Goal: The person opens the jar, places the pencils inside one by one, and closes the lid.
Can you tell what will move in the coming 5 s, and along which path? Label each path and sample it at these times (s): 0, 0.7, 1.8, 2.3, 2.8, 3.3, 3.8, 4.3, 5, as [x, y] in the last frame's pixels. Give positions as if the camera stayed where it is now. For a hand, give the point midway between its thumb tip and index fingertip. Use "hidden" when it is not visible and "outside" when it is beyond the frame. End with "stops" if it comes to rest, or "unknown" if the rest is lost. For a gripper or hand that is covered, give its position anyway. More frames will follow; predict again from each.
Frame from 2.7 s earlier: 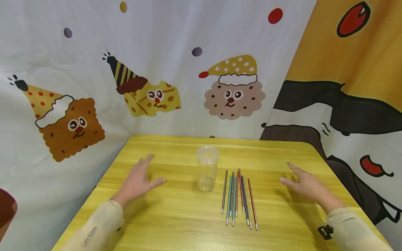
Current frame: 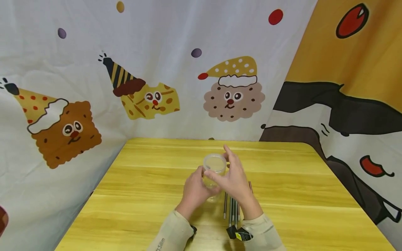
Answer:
clear round lid: [215, 162] [214, 162] [226, 150] [279, 174] stops
red pencil: [255, 207] [255, 207] [255, 207] [255, 207] [255, 207] [255, 207] [263, 208] [257, 169] [219, 147]
right hand: [217, 159] [216, 158] [225, 150] [276, 171] [276, 171] [250, 184] [253, 186] [254, 149] [227, 130]

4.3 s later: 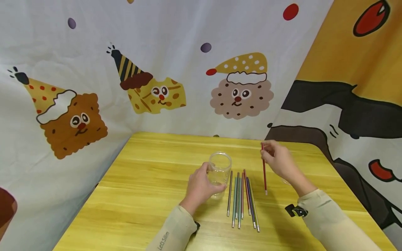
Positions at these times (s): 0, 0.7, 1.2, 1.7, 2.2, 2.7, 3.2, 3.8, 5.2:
red pencil: [264, 169] [229, 146] [224, 166] [223, 173] [219, 175] stops
right hand: [262, 148] [236, 129] [225, 148] [221, 154] [218, 158] [217, 159] [218, 158] [217, 158] [249, 183]

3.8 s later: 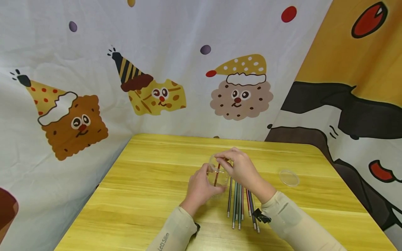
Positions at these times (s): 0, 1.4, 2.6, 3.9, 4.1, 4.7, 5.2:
yellow pencil: [255, 208] [254, 206] [272, 199] [254, 150] [251, 151] [238, 162] [231, 173]
right hand: [217, 159] [249, 183] [261, 183] [266, 132] [265, 136] [245, 148] [236, 155]

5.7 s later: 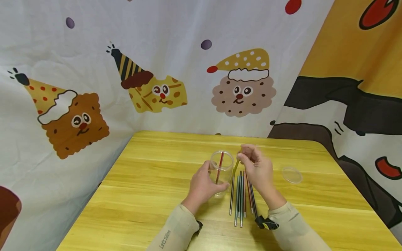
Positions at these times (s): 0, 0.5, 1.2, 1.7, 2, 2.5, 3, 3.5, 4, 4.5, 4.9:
yellow pencil: [236, 167] [243, 149] [228, 171] [223, 174] [223, 175] [223, 175] [223, 175] [217, 175] stops
dark purple pencil: [254, 200] [254, 200] [254, 200] [254, 200] [254, 200] [254, 200] [254, 200] [254, 200] [255, 201] [271, 196] [259, 134]
right hand: [242, 151] [263, 139] [228, 153] [224, 160] [223, 161] [221, 163] [221, 163] [237, 151] [253, 181] [258, 169] [271, 115]

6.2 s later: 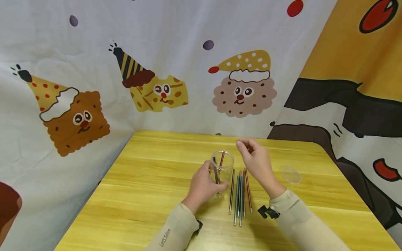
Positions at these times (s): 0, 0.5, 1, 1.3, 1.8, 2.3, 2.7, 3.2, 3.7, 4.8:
red pencil: [249, 190] [250, 192] [249, 190] [252, 188] [257, 191] [256, 145] [245, 146] [252, 144] [248, 144] [221, 173]
right hand: [237, 145] [240, 174] [248, 173] [253, 172] [253, 176] [262, 128] [254, 131] [265, 131] [264, 131] [243, 158]

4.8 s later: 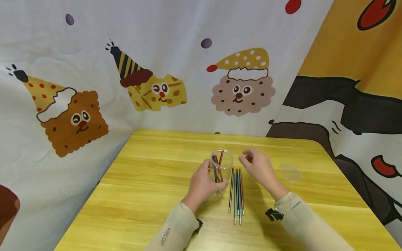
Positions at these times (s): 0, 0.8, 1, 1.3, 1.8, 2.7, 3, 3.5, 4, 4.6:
red pencil: [242, 192] [244, 195] [247, 194] [250, 180] [256, 142] [253, 138] [221, 171] stops
teal pencil: [240, 199] [245, 204] [249, 204] stops
right hand: [242, 157] [241, 180] [241, 182] [246, 161] [264, 130] [262, 131] [225, 154] [220, 162] [220, 162] [243, 186]

